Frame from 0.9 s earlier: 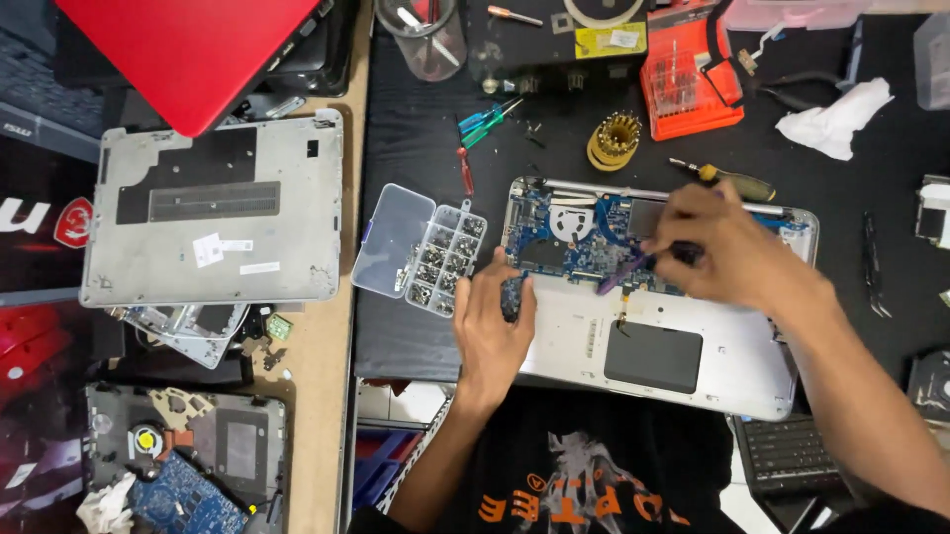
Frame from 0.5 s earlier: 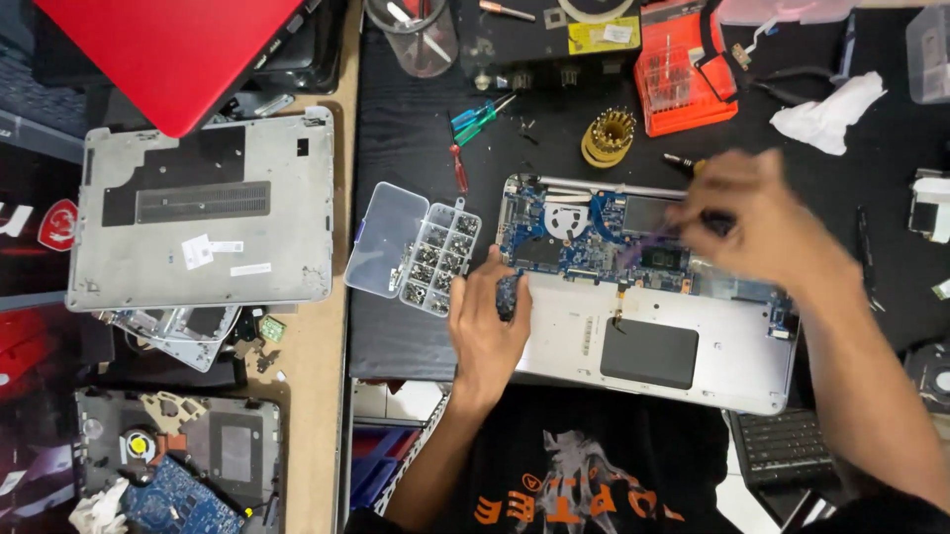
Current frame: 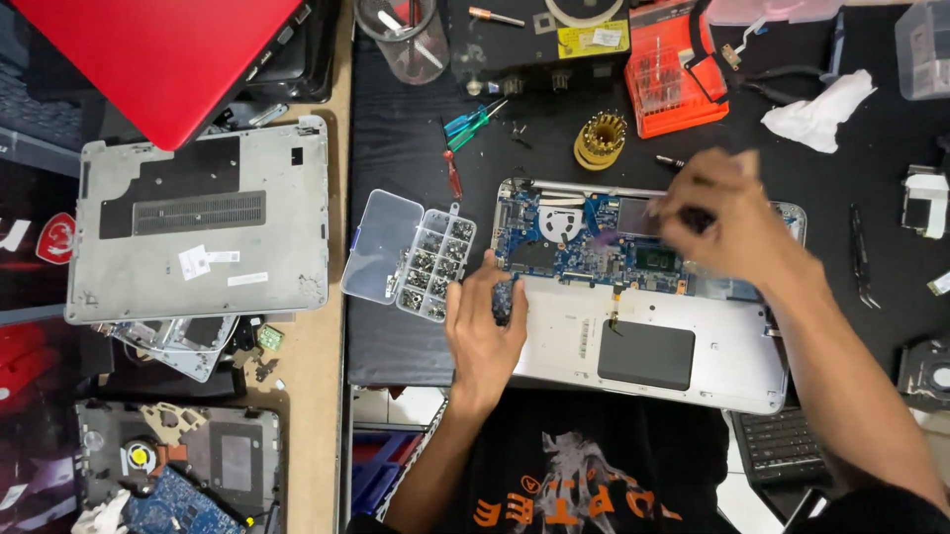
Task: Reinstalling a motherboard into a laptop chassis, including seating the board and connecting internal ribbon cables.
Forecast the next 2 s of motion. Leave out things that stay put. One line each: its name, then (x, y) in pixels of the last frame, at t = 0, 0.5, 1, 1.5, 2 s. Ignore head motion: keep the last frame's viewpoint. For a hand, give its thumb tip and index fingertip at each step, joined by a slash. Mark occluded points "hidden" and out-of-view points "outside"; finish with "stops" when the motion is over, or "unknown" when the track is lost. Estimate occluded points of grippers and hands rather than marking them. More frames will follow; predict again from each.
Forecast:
small purple cleaning brush: (635, 225) (632, 207) (646, 195) (629, 224) (620, 250)
right hand: (661, 216)/(666, 225) (653, 206)/(664, 212) (671, 192)/(671, 198) (652, 219)/(656, 228) (642, 243)/(639, 246)

